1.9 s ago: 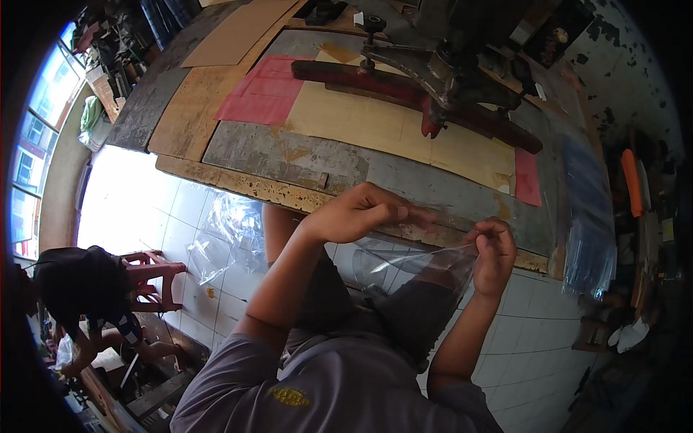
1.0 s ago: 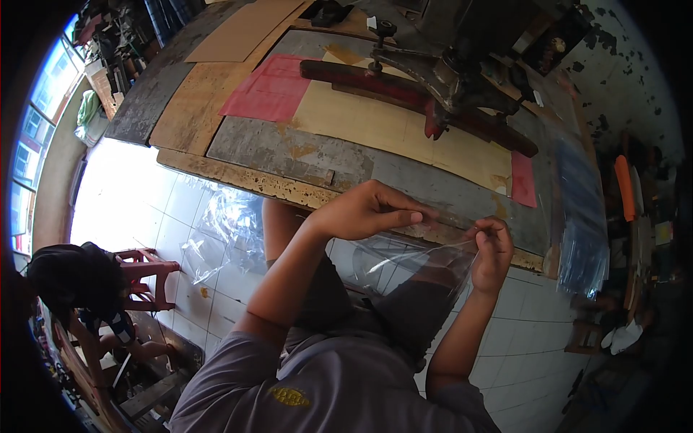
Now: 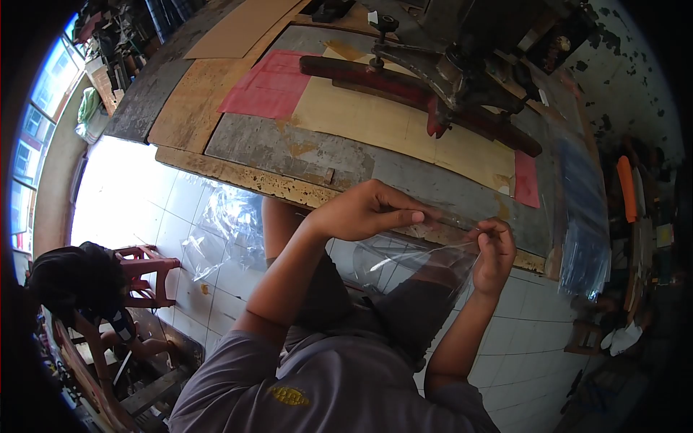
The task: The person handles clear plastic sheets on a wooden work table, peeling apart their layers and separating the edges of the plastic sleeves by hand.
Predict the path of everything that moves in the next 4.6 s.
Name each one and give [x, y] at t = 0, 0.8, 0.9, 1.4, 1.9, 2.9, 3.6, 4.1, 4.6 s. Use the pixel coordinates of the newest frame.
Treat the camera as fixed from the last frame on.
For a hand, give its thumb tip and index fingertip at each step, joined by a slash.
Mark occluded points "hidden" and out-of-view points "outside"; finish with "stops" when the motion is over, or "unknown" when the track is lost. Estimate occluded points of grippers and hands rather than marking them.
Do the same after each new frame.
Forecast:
right hand: [481, 236]/[482, 224] [481, 236]/[481, 223] [481, 235]/[481, 224] [480, 232]/[478, 224] [479, 228]/[475, 231] [517, 228]/[499, 238] [535, 223]/[520, 246] stops

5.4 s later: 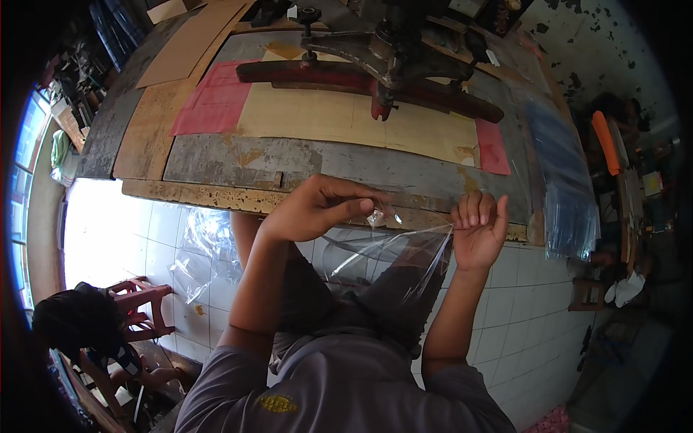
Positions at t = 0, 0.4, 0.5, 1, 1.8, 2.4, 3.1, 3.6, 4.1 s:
clear plastic sleeve: [388, 251] [382, 259] [376, 256] [367, 258] [365, 257] [365, 257] [359, 264] [363, 263] [382, 279]
left hand: [371, 205]/[386, 199] [371, 206]/[386, 200] [369, 207]/[384, 198] [365, 210]/[381, 202] [363, 211]/[378, 204] [364, 212]/[380, 204] [369, 209]/[381, 203] [374, 204]/[382, 204] [395, 248]/[403, 240]
right hand: [507, 195]/[487, 223] [502, 196]/[483, 223] [500, 196]/[480, 220] [462, 202]/[453, 214] [460, 202]/[450, 215] [454, 212]/[444, 218] [432, 221]/[428, 214] [430, 220]/[427, 219] [427, 250]/[430, 222]

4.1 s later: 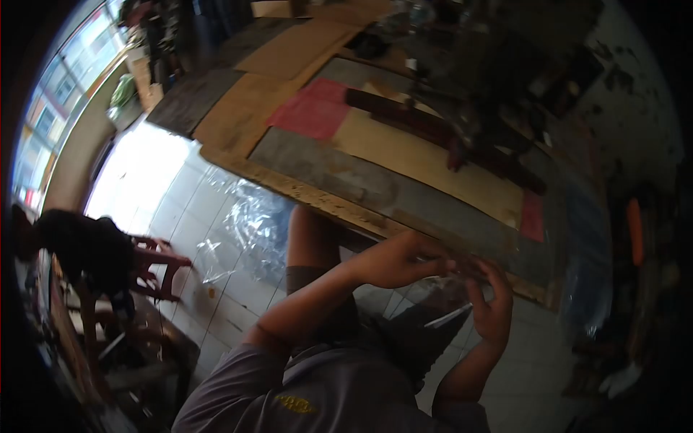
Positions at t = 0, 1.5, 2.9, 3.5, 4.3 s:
clear plastic sleeve: [428, 294] [462, 333] [416, 309] [428, 315] [421, 269]
left hand: [448, 268]/[453, 266] [463, 308]/[468, 307] [418, 283]/[434, 267] [422, 289]/[452, 270] [430, 243]/[448, 232]
right hand: [468, 279]/[474, 259] [472, 323]/[485, 308] [450, 278]/[455, 268] [460, 282]/[464, 271] [458, 235]/[460, 230]

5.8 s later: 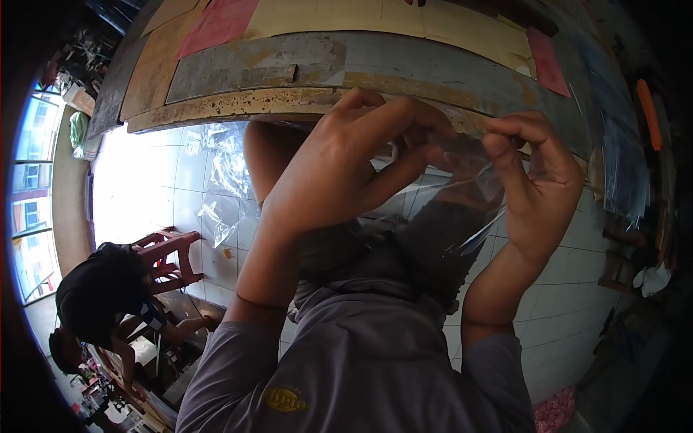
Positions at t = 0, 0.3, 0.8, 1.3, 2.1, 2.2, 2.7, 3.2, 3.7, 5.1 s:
clear plastic sleeve: [428, 200] [430, 175] [422, 136] [442, 172] [419, 154] [421, 145] [410, 115] [420, 122] [421, 126] [417, 135]
left hand: [426, 155]/[437, 135] [414, 140]/[401, 124] [395, 114]/[381, 102] [373, 116]/[354, 110] [324, 64]/[319, 34] [321, 52]/[317, 24] [318, 61]/[312, 34] [312, 46]/[312, 21] [308, 52]/[307, 28] [310, 53]/[311, 34]
right hand: [483, 138]/[492, 124] [499, 115]/[503, 107] [513, 85]/[510, 80] [562, 123]/[560, 117] [564, 90]/[556, 88] [555, 86]/[548, 85] [544, 83]/[535, 85] [546, 86]/[537, 82] [543, 87]/[538, 83] [543, 95]/[533, 80]

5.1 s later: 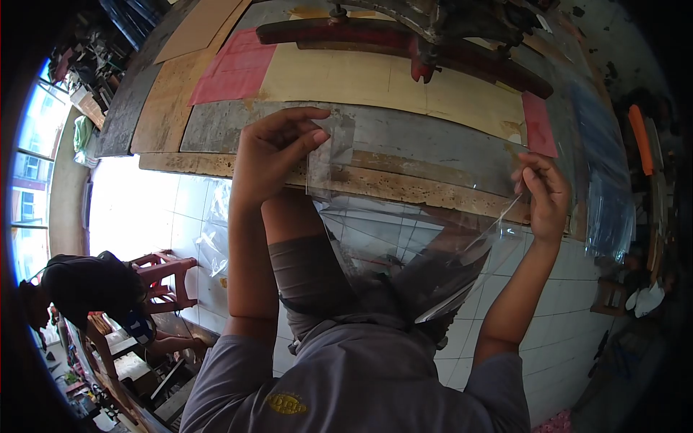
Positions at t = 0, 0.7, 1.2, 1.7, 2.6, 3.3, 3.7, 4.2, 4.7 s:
clear plastic sleeve: [412, 216] [412, 221] [414, 217] [417, 236] [420, 235] [431, 218] [430, 219] [423, 228] [421, 227]
left hand: [323, 135]/[324, 114] [321, 135]/[322, 113] [320, 136]/[322, 112] [323, 137]/[325, 116] [324, 117]/[321, 114] [331, 113]/[327, 112] [333, 113]/[331, 112] stops
right hand: [527, 170]/[520, 156] [528, 174]/[521, 157] [521, 174]/[518, 161] [536, 168]/[531, 162] [551, 170]/[545, 163] [539, 172]/[534, 156] [532, 170]/[528, 158] [531, 175]/[536, 177] [528, 171]/[537, 176]

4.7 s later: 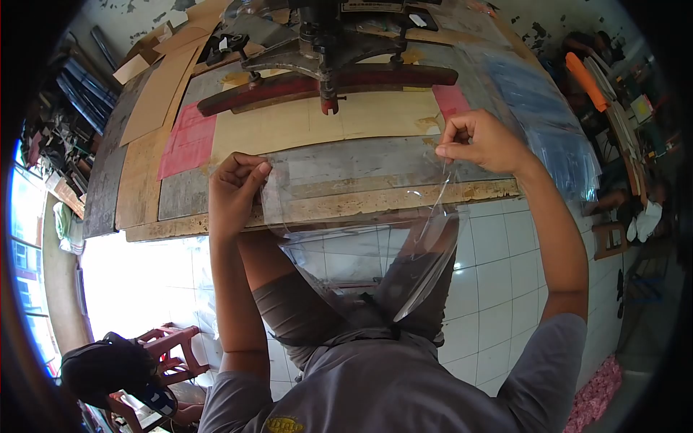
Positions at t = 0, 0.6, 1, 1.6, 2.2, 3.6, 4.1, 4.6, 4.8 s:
clear plastic sleeve: [357, 231] [375, 233] [374, 237] [363, 234] [362, 234] [359, 236] [353, 233] [362, 247] [359, 246]
left hand: [266, 166]/[263, 164] [264, 167]/[262, 166] [263, 167]/[262, 166] [265, 166]/[264, 164] [265, 166]/[263, 163] [254, 175]/[253, 172] [240, 194]/[241, 190] [249, 234]/[248, 228] [244, 230]/[244, 225]
right hand: [438, 153]/[450, 154] [443, 166]/[450, 166] [443, 165]/[450, 162] [442, 162]/[450, 159] [439, 159]/[435, 162] [433, 161]/[429, 162] [419, 292]/[421, 265] [392, 223]/[423, 178] [395, 214]/[426, 172]

